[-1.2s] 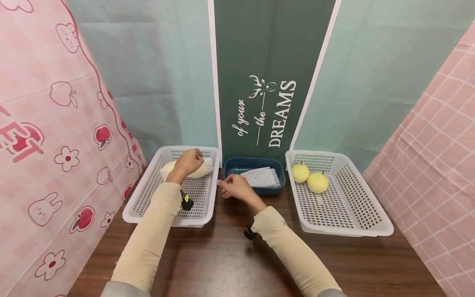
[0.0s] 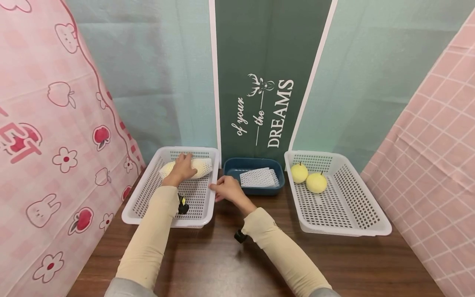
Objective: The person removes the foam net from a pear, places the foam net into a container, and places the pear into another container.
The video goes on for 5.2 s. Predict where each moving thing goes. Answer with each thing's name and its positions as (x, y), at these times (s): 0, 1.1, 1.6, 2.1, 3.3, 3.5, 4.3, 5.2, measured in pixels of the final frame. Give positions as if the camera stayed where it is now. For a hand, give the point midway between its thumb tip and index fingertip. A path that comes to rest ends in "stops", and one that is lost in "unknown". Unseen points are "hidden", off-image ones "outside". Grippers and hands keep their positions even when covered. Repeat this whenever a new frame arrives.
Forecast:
left hand: (196, 163) (199, 167) (201, 170) (202, 172) (204, 173) (204, 174) (204, 171) (207, 167)

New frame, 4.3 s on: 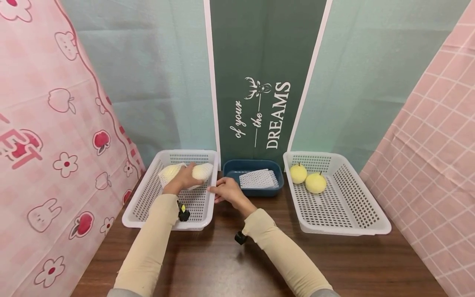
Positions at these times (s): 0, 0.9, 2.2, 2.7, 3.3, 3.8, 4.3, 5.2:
yellow pear: (200, 172) (201, 168) (208, 163) (215, 163) (222, 164) (228, 166) (233, 170) (239, 175)
white foam net sleeve: (202, 172) (204, 168) (211, 162) (217, 162) (224, 162) (230, 164) (235, 169) (241, 172)
left hand: (203, 174) (206, 169) (214, 164) (222, 163) (229, 165) (235, 167) (240, 170) (246, 174)
right hand: (214, 190) (214, 190) (215, 189) (226, 180) (240, 175) (246, 176) (250, 178) (256, 177)

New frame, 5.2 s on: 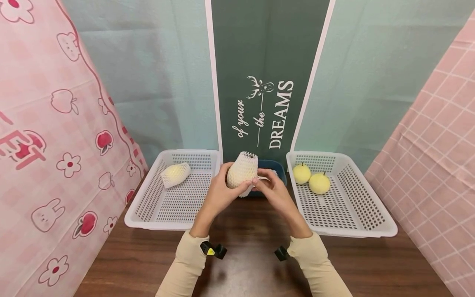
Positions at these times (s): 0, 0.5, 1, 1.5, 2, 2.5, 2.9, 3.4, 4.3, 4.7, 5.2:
white foam net sleeve: (243, 172) (246, 174) (247, 176) (248, 176) (248, 177) (248, 176) (247, 176) (246, 177) (248, 178) stops
right hand: (258, 177) (260, 179) (260, 181) (261, 182) (261, 183) (260, 185) (261, 185) (268, 179) (273, 174) (269, 177) (267, 180)

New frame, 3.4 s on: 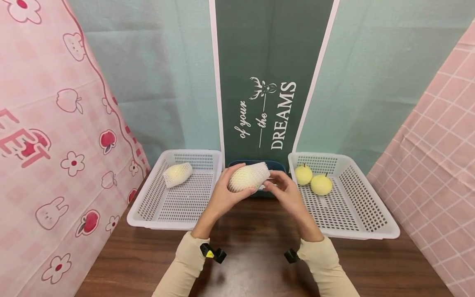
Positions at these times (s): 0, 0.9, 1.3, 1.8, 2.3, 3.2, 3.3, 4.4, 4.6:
yellow pear: (244, 179) (244, 179) (245, 180) (247, 180) (249, 181) (253, 182) stops
white foam net sleeve: (249, 177) (250, 178) (250, 180) (252, 180) (253, 182) (256, 183) stops

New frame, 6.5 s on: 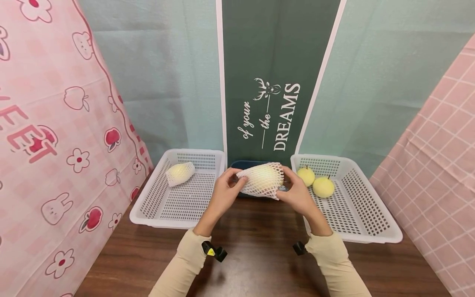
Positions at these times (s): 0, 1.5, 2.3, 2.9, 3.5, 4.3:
yellow pear: (266, 178) (272, 178) (275, 177) (278, 177) (283, 177) (289, 175)
left hand: (252, 177) (247, 176) (244, 174) (242, 172) stops
right hand: (281, 179) (283, 178) (283, 177) (282, 176) (286, 176) (296, 174)

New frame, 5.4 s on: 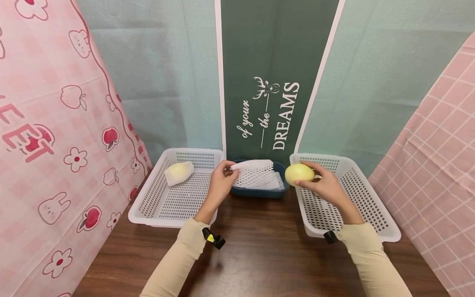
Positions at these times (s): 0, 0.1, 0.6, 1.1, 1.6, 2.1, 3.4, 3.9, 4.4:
yellow pear: (299, 174) (300, 174) (305, 174) (309, 176) (313, 179) (316, 184) (319, 194) stops
left hand: (242, 169) (243, 169) (244, 165) (246, 165) (251, 165) (253, 163) (254, 168) (251, 173) (250, 174)
right hand: (305, 173) (306, 172) (311, 172) (314, 174) (318, 177) (319, 182) (322, 194) stops

